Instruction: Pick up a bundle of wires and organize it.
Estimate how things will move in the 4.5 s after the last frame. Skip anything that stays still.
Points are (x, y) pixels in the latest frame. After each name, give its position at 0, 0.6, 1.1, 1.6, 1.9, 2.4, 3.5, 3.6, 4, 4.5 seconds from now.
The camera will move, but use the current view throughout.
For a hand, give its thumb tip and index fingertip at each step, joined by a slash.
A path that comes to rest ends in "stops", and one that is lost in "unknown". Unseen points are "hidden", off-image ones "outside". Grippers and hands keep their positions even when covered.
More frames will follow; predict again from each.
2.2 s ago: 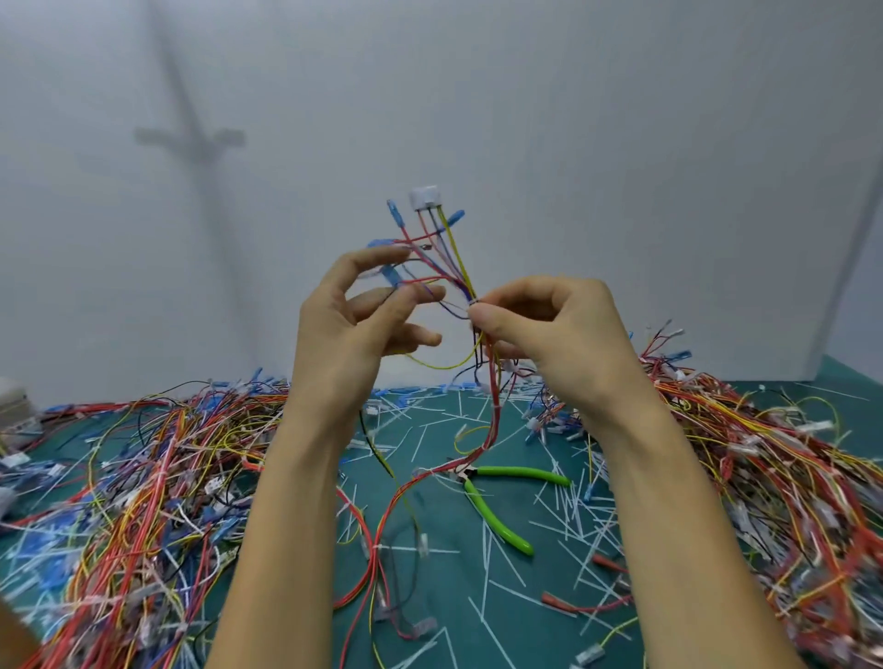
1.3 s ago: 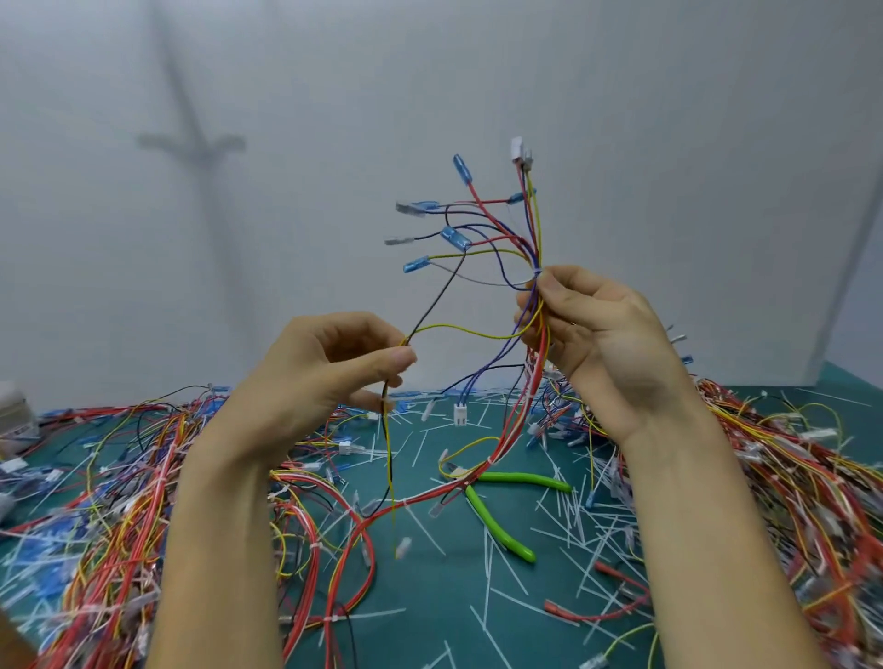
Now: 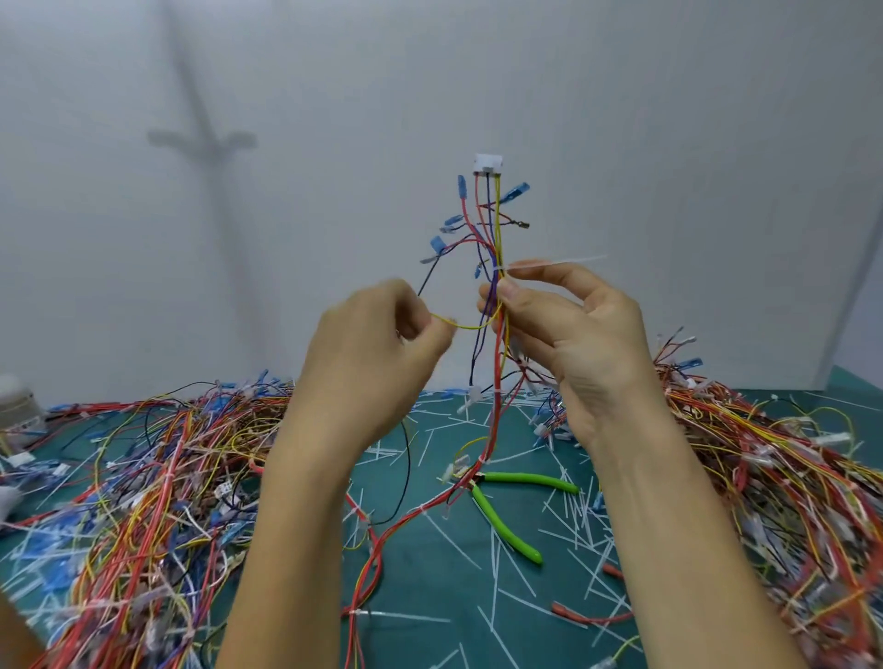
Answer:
multicolored wire bundle with connectors: (498, 366) (423, 381) (427, 368) (428, 333) (432, 277) (437, 253) (448, 391) (450, 395) (434, 380) (374, 371)
left hand: (458, 318)/(432, 329) (446, 336)/(448, 337) (402, 283)/(408, 284) (328, 279)/(343, 265) (309, 306)/(326, 282) (331, 313)/(350, 284) (459, 367)/(479, 366) (467, 379)/(478, 372) (433, 310)/(451, 319) (364, 290)/(364, 299)
right hand: (498, 288)/(509, 272) (494, 316)/(485, 298) (425, 417)/(442, 356) (462, 445)/(457, 444) (473, 343)/(467, 339) (499, 312)/(496, 306) (464, 306)/(472, 292) (458, 315)/(467, 302) (438, 323)/(440, 313) (520, 399)/(506, 383)

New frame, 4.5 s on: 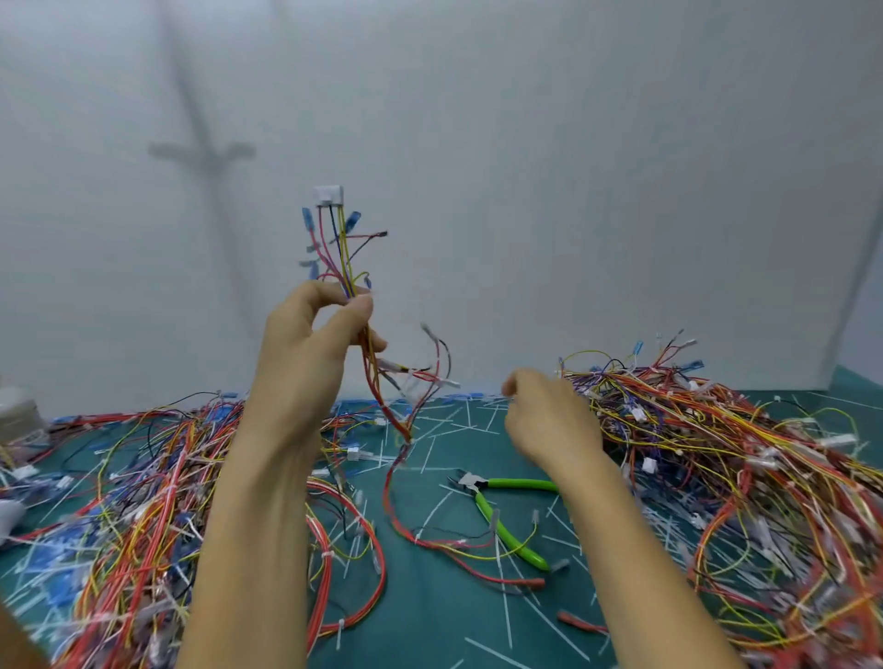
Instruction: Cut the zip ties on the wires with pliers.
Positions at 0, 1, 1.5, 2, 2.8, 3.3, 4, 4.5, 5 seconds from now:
multicolored wire bundle with connectors: (374, 379) (386, 391) (403, 387) (408, 388) (422, 389) (422, 389) (441, 392) (457, 375) (421, 385)
green-handled cutting pliers: (505, 502) (516, 298) (480, 374) (476, 376) (467, 390) (467, 393) (474, 347) (510, 330) (499, 318)
left hand: (363, 299)/(363, 308) (369, 312)/(379, 319) (383, 311)/(401, 303) (390, 311)/(405, 304) (412, 310)/(427, 297) (412, 312)/(424, 303) (408, 290)/(419, 295) (407, 288)/(412, 326) (405, 328)/(414, 323)
right hand: (521, 404)/(507, 389) (547, 295)/(528, 296) (444, 339)/(440, 364) (450, 324)/(451, 383) (436, 327)/(438, 391) (434, 325)/(439, 392) (418, 349)/(437, 351) (473, 320)/(459, 318) (467, 305)/(446, 306)

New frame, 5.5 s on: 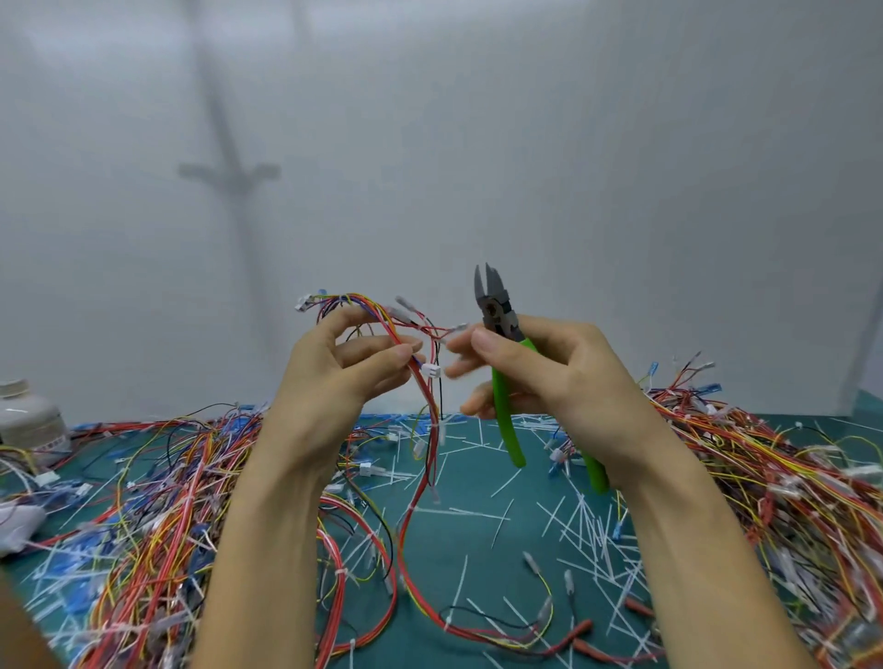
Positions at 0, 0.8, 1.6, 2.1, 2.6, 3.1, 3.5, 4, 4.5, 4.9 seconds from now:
multicolored wire bundle with connectors: (432, 407) (435, 409) (431, 412) (438, 413) (442, 415) (438, 411) (472, 361) (518, 367) (501, 380) (466, 395)
green-handled cutting pliers: (516, 359) (497, 373) (493, 432) (496, 436) (498, 438) (498, 384) (512, 372) (566, 346) (555, 348) (519, 366)
left hand: (413, 347)/(398, 316) (428, 363)/(426, 324) (404, 355)/(404, 324) (418, 355)/(419, 322) (423, 356)/(426, 323) (410, 344)/(397, 302) (370, 310)/(384, 337) (431, 470)/(419, 469) (477, 389)/(470, 398) (464, 365)/(457, 372)
right hand: (481, 334)/(456, 353) (457, 348)/(490, 395) (446, 369)/(450, 435) (445, 368)/(455, 436) (442, 366)/(455, 436) (435, 370)/(459, 390) (466, 371)/(470, 370) (522, 325)/(524, 329) (503, 329)/(505, 329) (468, 338)/(464, 345)

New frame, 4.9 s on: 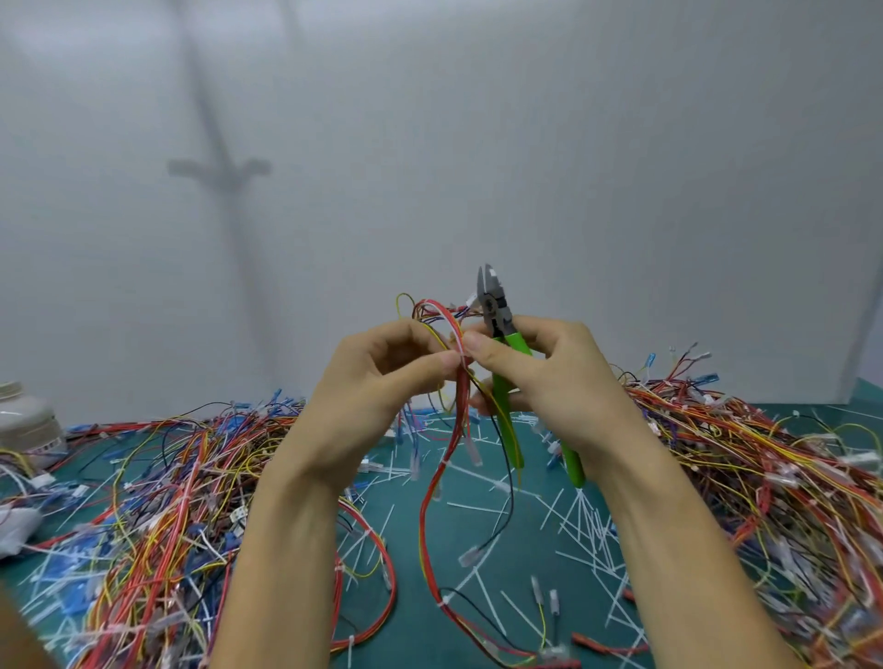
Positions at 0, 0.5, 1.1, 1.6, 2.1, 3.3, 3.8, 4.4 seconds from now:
multicolored wire bundle with connectors: (461, 389) (439, 383) (439, 385) (440, 386) (443, 392) (460, 407) stops
green-handled cutting pliers: (513, 359) (534, 360) (498, 409) (502, 410) (456, 339) (497, 388) (446, 357) (453, 357)
left hand: (458, 359)/(451, 367) (428, 336)/(417, 341) (431, 330)/(418, 340) (427, 332)/(419, 343) (407, 344)/(410, 333) (430, 358)/(444, 340) (428, 360)/(446, 340) (436, 363)/(452, 335)
right hand: (462, 331)/(457, 339) (525, 277)/(498, 330) (458, 335)/(467, 407) (455, 325)/(473, 405) (449, 329)/(476, 387) (448, 353)/(483, 377) stops

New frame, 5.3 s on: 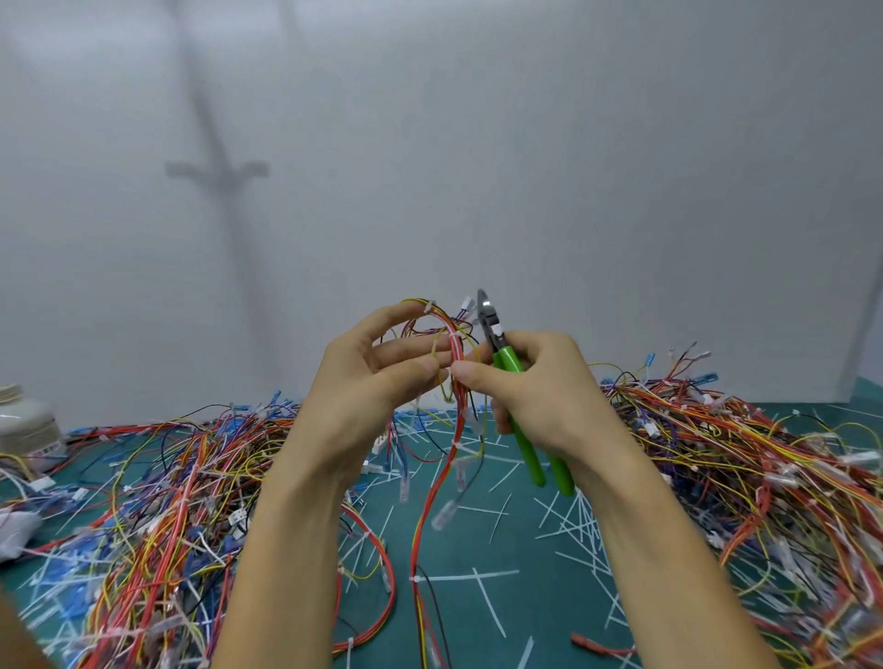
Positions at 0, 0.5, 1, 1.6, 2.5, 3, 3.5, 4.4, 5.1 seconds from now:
multicolored wire bundle with connectors: (459, 397) (480, 386) (462, 389) (435, 388) (447, 387) (438, 385) (383, 352) (355, 343) (380, 334)
green-handled cutting pliers: (512, 372) (535, 358) (553, 356) (551, 407) (455, 369) (464, 349) (521, 437) (442, 425) (494, 383)
left hand: (437, 363)/(430, 307) (389, 388)/(414, 387) (474, 401)/(477, 404) (426, 363)/(434, 357) (439, 370)/(450, 359) (434, 360)/(433, 354) (391, 351)/(356, 320) (360, 340)/(320, 325) (400, 330)/(368, 321)
right hand: (448, 364)/(467, 375) (472, 355)/(485, 343) (505, 350)/(508, 329) (505, 317)/(501, 380) (452, 357)/(479, 424) (460, 340)/(479, 414) (475, 393)/(506, 455) (435, 417)/(490, 457) (434, 383)/(462, 405)

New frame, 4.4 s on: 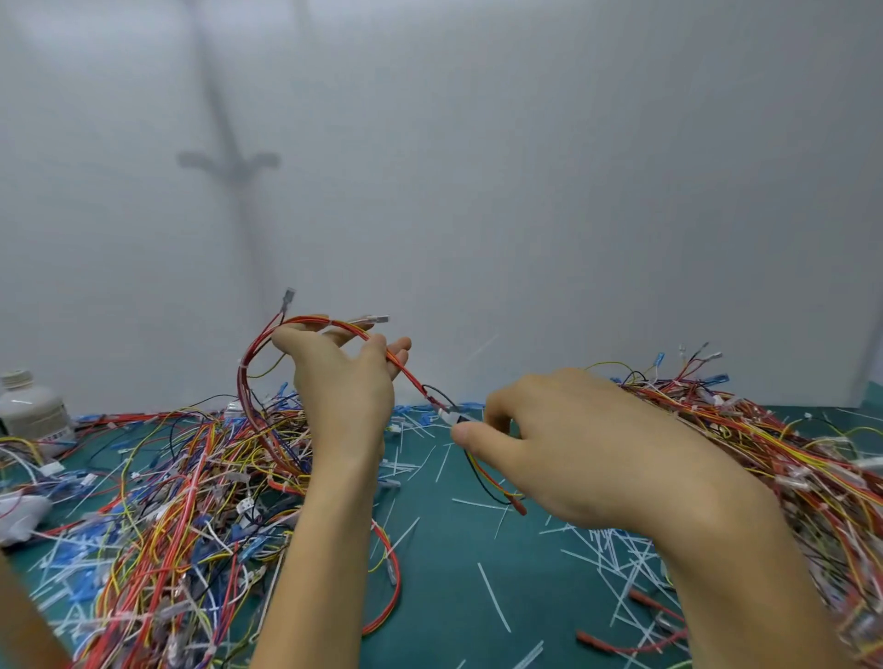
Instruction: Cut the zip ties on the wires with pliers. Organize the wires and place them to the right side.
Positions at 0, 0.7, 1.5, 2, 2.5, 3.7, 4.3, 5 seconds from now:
multicolored wire bundle with connectors: (366, 335) (390, 327) (417, 312) (398, 311) (408, 308) (404, 327) (413, 358) (497, 423)
green-handled cutting pliers: (453, 419) (506, 378) (554, 402) (551, 446) (558, 445) (508, 382) (575, 505) (525, 525)
left hand: (370, 333)/(331, 316) (410, 323)/(379, 314) (474, 392)/(382, 285) (452, 366)/(341, 282) (463, 366)/(360, 279) (427, 324)/(410, 325) (418, 361)/(413, 328) (454, 433)/(514, 445)
right hand: (446, 410)/(501, 452) (446, 376)/(472, 399) (493, 334)/(501, 397) (488, 383)/(518, 459) (499, 376)/(526, 453) (504, 376)/(538, 427) (497, 493)/(516, 470) (466, 338)/(447, 393)

